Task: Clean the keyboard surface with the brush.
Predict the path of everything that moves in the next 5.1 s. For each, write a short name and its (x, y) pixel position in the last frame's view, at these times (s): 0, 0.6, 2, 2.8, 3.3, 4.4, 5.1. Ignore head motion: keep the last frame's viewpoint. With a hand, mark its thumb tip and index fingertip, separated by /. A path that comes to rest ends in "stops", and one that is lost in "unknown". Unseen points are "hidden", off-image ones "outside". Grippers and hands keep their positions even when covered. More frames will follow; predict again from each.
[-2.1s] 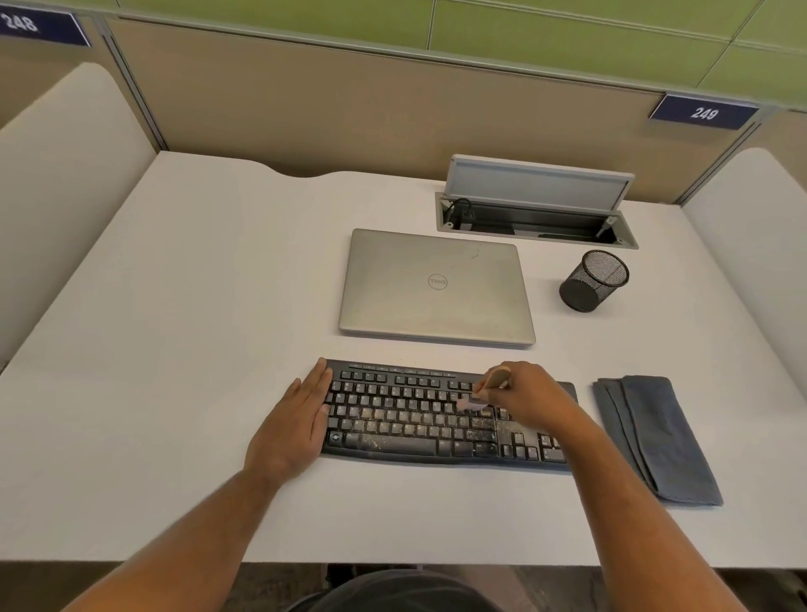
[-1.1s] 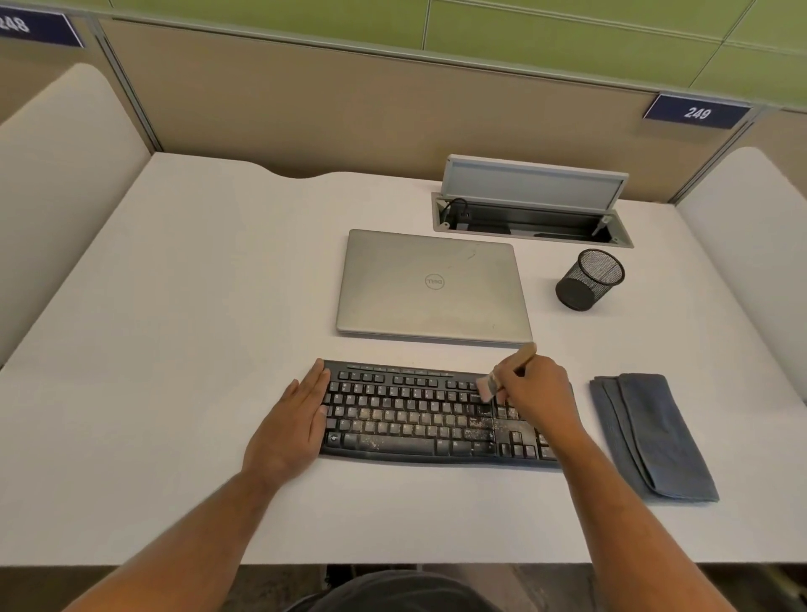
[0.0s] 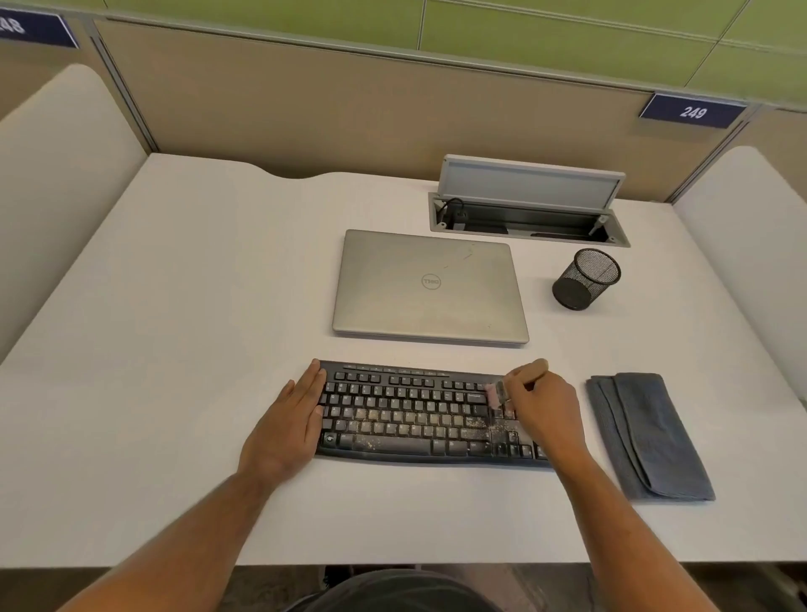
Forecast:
small wooden-handled brush: (514, 382) (509, 390) (354, 392) (355, 386) (359, 365) (361, 386) (377, 366)
right hand: (519, 375)/(514, 399) (506, 383)/(504, 405) (365, 377)/(346, 394) (357, 385)/(345, 389) (357, 367)/(352, 381) (358, 388)/(355, 387) (365, 361)/(373, 374)

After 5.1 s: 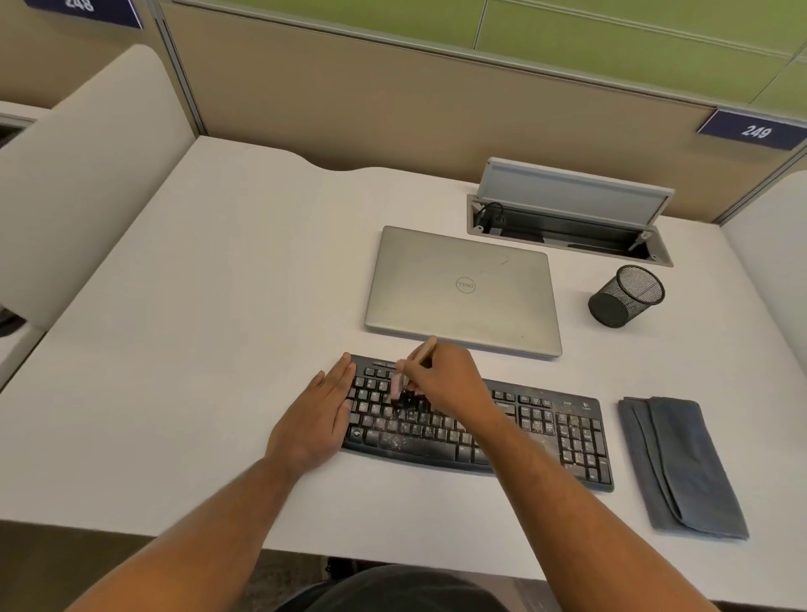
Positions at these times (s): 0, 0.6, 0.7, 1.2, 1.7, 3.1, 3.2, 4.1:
small wooden-handled brush: (411, 366) (418, 388) (421, 376) (404, 379) (417, 390) (436, 394) (437, 380) (445, 393)
right hand: (399, 360)/(406, 374) (407, 374)/(418, 391) (411, 364)/(417, 377) (399, 375)/(393, 376) (405, 375)/(418, 389) (428, 385)/(441, 392) (438, 368)/(445, 388) (439, 382)/(451, 403)

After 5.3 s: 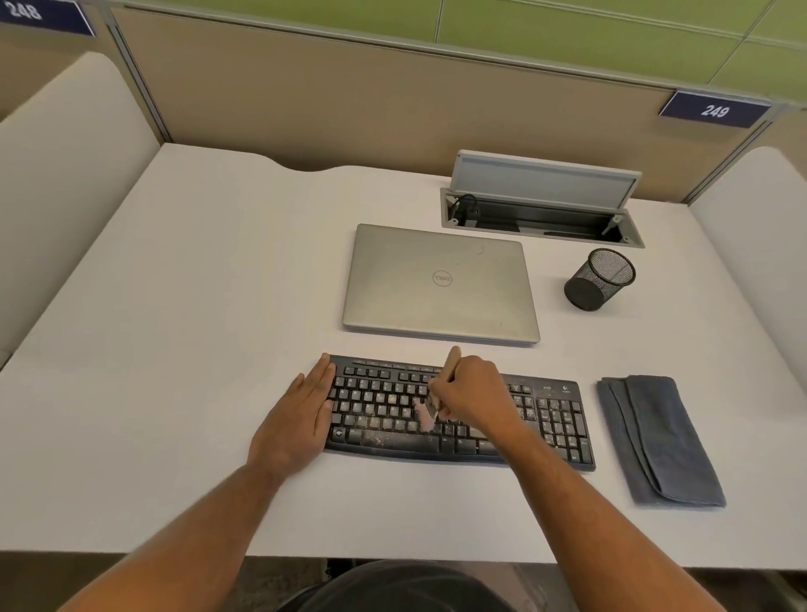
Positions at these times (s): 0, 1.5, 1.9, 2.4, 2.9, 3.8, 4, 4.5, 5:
small wooden-handled brush: (438, 391) (454, 379) (465, 383) (454, 388) (462, 381) (468, 386) (455, 393) (478, 389) (489, 381)
right hand: (439, 378)/(442, 398) (453, 370)/(458, 389) (475, 356)/(467, 396) (456, 373)/(457, 395) (469, 365)/(468, 391) (477, 360)/(475, 398) (454, 382)/(458, 401) (476, 378)/(480, 396) (499, 357)/(490, 398)

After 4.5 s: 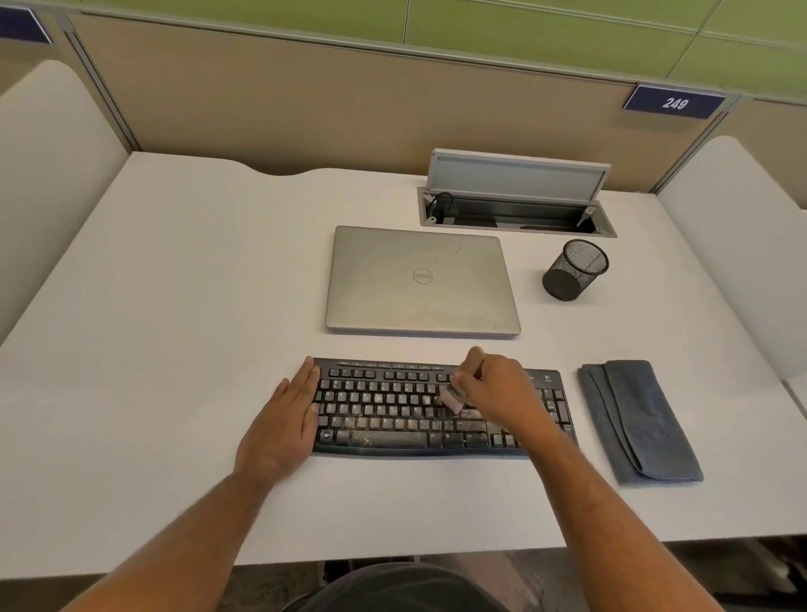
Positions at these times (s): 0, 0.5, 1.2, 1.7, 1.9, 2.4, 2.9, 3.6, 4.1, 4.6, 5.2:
small wooden-handled brush: (462, 382) (472, 374) (470, 384) (473, 394) (486, 372) (484, 389) (477, 380) (485, 389) (499, 369) (497, 390) (482, 394)
right hand: (459, 372)/(464, 389) (481, 350)/(474, 391) (476, 365)/(475, 398) (469, 391)/(469, 396) (490, 364)/(489, 383) (490, 371)/(489, 405) (484, 358)/(475, 392) (493, 360)/(495, 395) (511, 350)/(505, 388) (503, 374)/(504, 399) (482, 387)/(486, 401)

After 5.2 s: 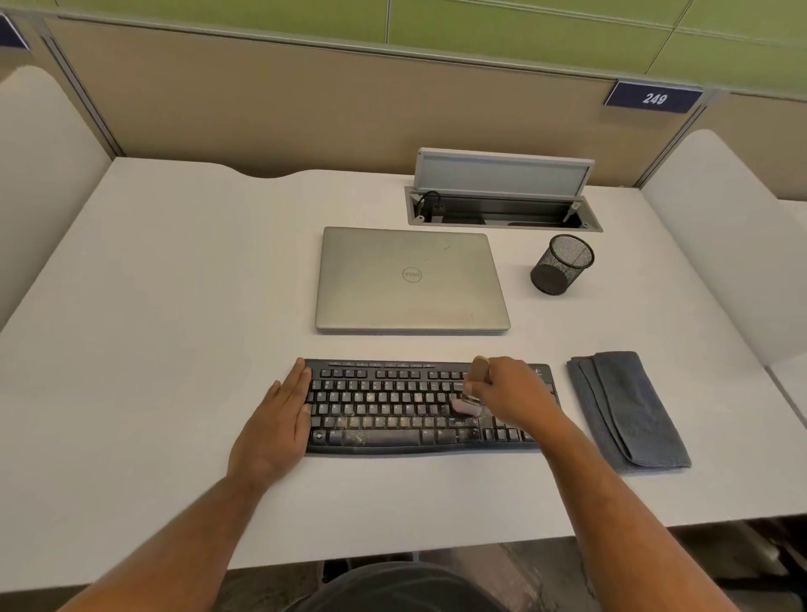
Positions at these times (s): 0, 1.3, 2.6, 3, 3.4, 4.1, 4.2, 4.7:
small wooden-handled brush: (473, 389) (410, 386) (322, 400) (327, 399) (334, 385) (320, 376) (321, 387) (339, 386)
right hand: (472, 382)/(476, 395) (411, 377)/(412, 395) (304, 400)/(321, 411) (313, 390)/(328, 398) (316, 381)/(332, 389) (306, 378)/(320, 390) (311, 388)/(321, 401) (330, 385)/(340, 388)

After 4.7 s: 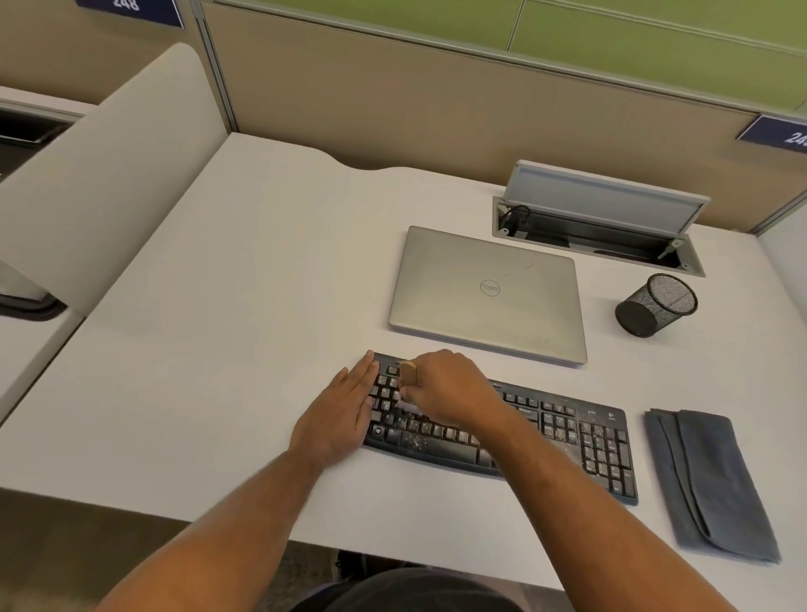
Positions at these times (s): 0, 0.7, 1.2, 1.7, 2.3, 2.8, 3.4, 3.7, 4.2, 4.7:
small wooden-handled brush: (409, 387) (416, 396) (401, 399) (433, 393) (431, 384) (427, 396) (426, 400) (431, 403) (448, 392) (444, 397)
right hand: (400, 384)/(409, 389) (420, 387)/(421, 410) (393, 399)/(394, 406) (435, 385)/(433, 412) (423, 377)/(428, 391) (416, 389)/(422, 406) (422, 396)/(420, 403) (430, 395)/(435, 415) (440, 380)/(445, 403) (427, 389)/(439, 404)

